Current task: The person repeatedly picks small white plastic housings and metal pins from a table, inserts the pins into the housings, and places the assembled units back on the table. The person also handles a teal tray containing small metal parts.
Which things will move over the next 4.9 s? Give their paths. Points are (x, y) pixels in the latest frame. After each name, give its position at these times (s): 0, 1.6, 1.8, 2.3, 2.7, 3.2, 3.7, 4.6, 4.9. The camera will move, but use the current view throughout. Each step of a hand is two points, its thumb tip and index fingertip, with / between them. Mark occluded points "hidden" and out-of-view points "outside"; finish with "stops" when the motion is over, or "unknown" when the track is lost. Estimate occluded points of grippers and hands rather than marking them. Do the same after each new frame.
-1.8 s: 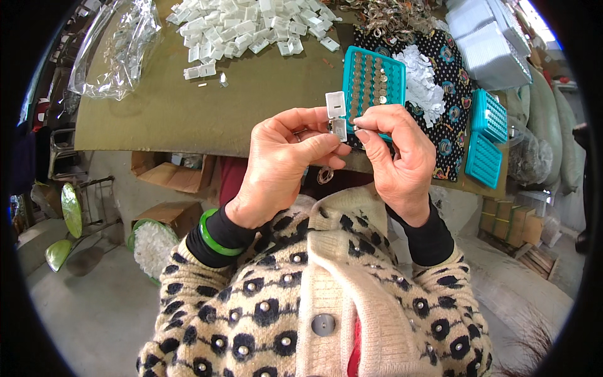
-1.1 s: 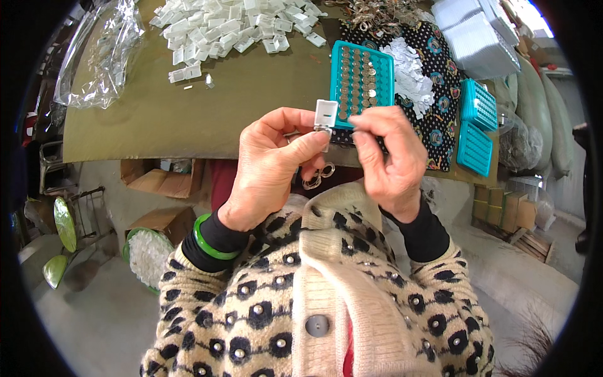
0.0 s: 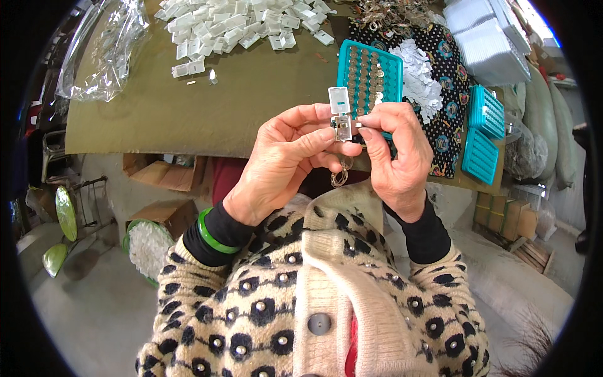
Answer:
white hinged plastic housing with wire: (340, 115) (333, 119) (333, 116) (331, 119) (331, 123) (339, 130) (343, 135) (337, 131) (332, 141)
silver button battery: hidden hidden (394, 122) (343, 122) hidden hidden hidden hidden hidden
left hand: (327, 128)/(336, 108) (321, 130)/(332, 114) (319, 129)/(332, 111) (316, 132)/(328, 116) (318, 135)/(326, 121) (329, 144)/(332, 127) (328, 134)/(334, 123) (315, 128)/(322, 118) (315, 128)/(321, 129)
right hand: (364, 126)/(371, 120) (396, 128)/(395, 114) (399, 123)/(400, 119) (349, 124)/(352, 117) (338, 133)/(341, 126) (344, 129)/(343, 89) (359, 120)/(360, 111) (330, 146)/(331, 112) (323, 145)/(327, 119)

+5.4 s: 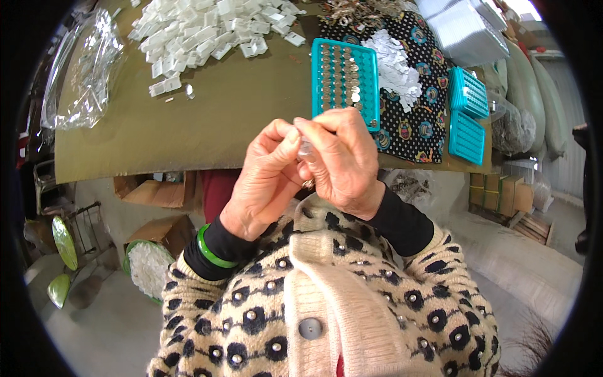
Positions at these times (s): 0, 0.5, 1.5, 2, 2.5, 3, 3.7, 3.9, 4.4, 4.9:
white hinged plastic housing with wire: (304, 148) (307, 135) (316, 138) (319, 137) (317, 137) (315, 145) (290, 100) (293, 105) (301, 110) (303, 104)
small circuit board with coiled light wire: hidden hidden hidden hidden hidden hidden hidden hidden (374, 3) (353, 5)
small white insulating tab: hidden hidden (403, 116) (329, 132) (325, 134) hidden hidden hidden hidden hidden
left hand: (290, 131)/(294, 137) (290, 131)/(290, 125) (300, 135)/(307, 120) (300, 129)/(311, 119) (301, 130)/(312, 122) (306, 138)/(308, 132) (281, 90)/(289, 87) (287, 95)/(292, 89) (298, 100)/(304, 93) (306, 100)/(308, 94)
right hand: (296, 151)/(300, 123) (413, 109)/(417, 105) (408, 116)/(407, 116) (331, 132)/(339, 128) (329, 132)/(335, 129) (331, 140)/(332, 138) (343, 14)/(338, 13) outside/(343, 1) outside outside

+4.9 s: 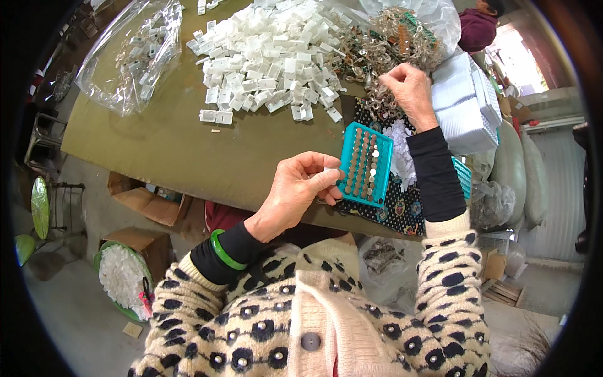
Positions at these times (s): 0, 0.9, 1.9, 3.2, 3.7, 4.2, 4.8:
white hinged plastic housing with wire: (331, 173) (292, 143) (294, 131) (302, 140) (308, 163) (287, 167) (271, 156)
white hinged plastic housing: (216, 117) (216, 117) (216, 117) (216, 117) (216, 117) (216, 117) (241, 119)
small circuit board with coiled light wire: (384, 93) (344, 115) (342, 128) (339, 137) (334, 145) (306, 145) (311, 136)
left hand: (335, 171)/(336, 166) (324, 139)/(319, 127) (323, 128)/(321, 114) (327, 134)/(327, 129) (323, 134)/(324, 145) (300, 135)/(299, 150) (213, 122)/(212, 109)
right hand: (390, 71)/(392, 74) (366, 94)/(364, 99) (350, 132)/(353, 117) (342, 148)/(347, 139) (344, 146)/(348, 147) (315, 147)/(316, 140) (316, 133)/(316, 128)

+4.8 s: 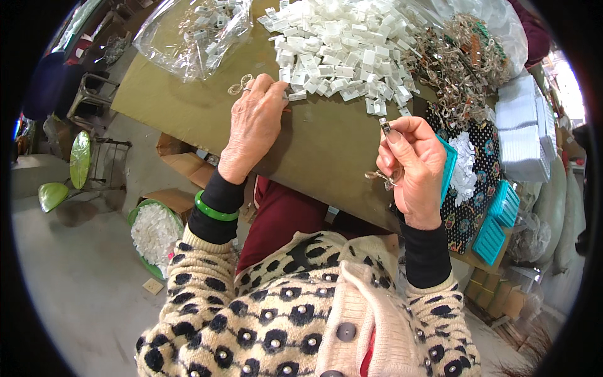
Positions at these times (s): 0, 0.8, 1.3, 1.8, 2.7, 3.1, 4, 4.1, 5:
white hinged plastic housing with wire: (344, 147) (326, 129) (339, 137) (347, 133) (348, 130) (341, 128) (321, 123) stops
white hinged plastic housing: (317, 103) (360, 118) (373, 123) (373, 118) (368, 118) (360, 118) (339, 111) stops
small circuit board with coiled light wire: (386, 134) (381, 140) (382, 147) (386, 143) (381, 144) (373, 141) (358, 134) stops
left hand: (283, 100)/(283, 87) (349, 132)/(357, 109) (368, 147)/(369, 121) (374, 138)/(368, 124) (370, 133)/(363, 122) (363, 132)/(353, 121) (341, 121)/(331, 114) stops
right hand: (392, 132)/(392, 127) (389, 139)/(390, 134) (392, 144)/(389, 142) (388, 148)/(393, 147) (382, 159)/(391, 156) (372, 160)/(378, 157) (360, 162)/(362, 151) stops

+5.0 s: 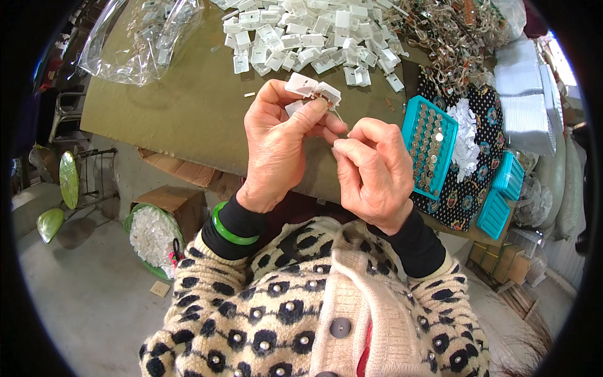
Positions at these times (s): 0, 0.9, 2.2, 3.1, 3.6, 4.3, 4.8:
white hinged plastic housing with wire: (294, 108) (306, 104) (304, 116) hidden hidden hidden hidden
white hinged plastic housing: (314, 90) (323, 87) (329, 93) (318, 86) (306, 48) (340, 91) (373, 114)
small circuit board with coiled light wire: (335, 114) (343, 114) (345, 121) (331, 112) (323, 110) (346, 134) (362, 155)
left hand: (320, 99)/(307, 95) (328, 99)/(317, 94) (332, 108)/(322, 96) (317, 97)/(310, 78) (304, 65)/(308, 51) (340, 102)/(349, 88) (370, 125)/(374, 109)
right hand: (341, 145)/(342, 139) (344, 144)/(349, 139) (355, 123)/(360, 123) (336, 114)/(341, 119) (368, 110)/(363, 92) (438, 134)/(443, 129) (431, 126)/(438, 128)

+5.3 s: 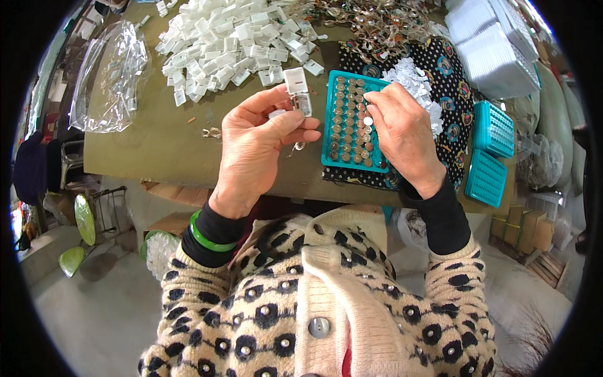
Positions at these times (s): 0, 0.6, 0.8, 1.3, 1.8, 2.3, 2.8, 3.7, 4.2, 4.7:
white hinged plastic housing with wire: (277, 115) (282, 129) (283, 135) (271, 141) (266, 148) (261, 155) (280, 165) (288, 150) (286, 153) (281, 172)
white hinged plastic housing: (299, 92) (311, 104) (310, 109) (299, 115) (264, 128) (278, 111) (303, 122) (319, 131) (315, 134) (305, 135)
small circuit board with coiled light wire: (298, 143) (305, 118) (307, 122) (296, 128) (286, 166) (286, 155) (299, 133) (314, 142) (310, 146) (296, 151)
silver button battery: (367, 101) (327, 122) (320, 122) (301, 122) hidden hidden hidden hidden hidden hidden
silver button battery: hidden hidden hidden hidden hidden (387, 161) (339, 139) (320, 141) hidden hidden
left hand: (295, 111)/(298, 89) (310, 129)/(311, 105) (310, 135)/(311, 111) (297, 137)/(300, 115) (265, 133)/(263, 129) (266, 126)/(281, 106) (289, 138)/(301, 115) (309, 148)/(311, 130) (307, 152)/(302, 136) (284, 147)/(293, 133)
right hand: (372, 108)/(370, 100) (338, 125)/(337, 118) (322, 120)/(315, 113) (312, 127)/(306, 122) (386, 109)/(386, 105) (393, 165)/(394, 159) (347, 142)/(347, 136) (326, 142)/(329, 134) (316, 140)/(315, 95) (315, 121)/(314, 102)

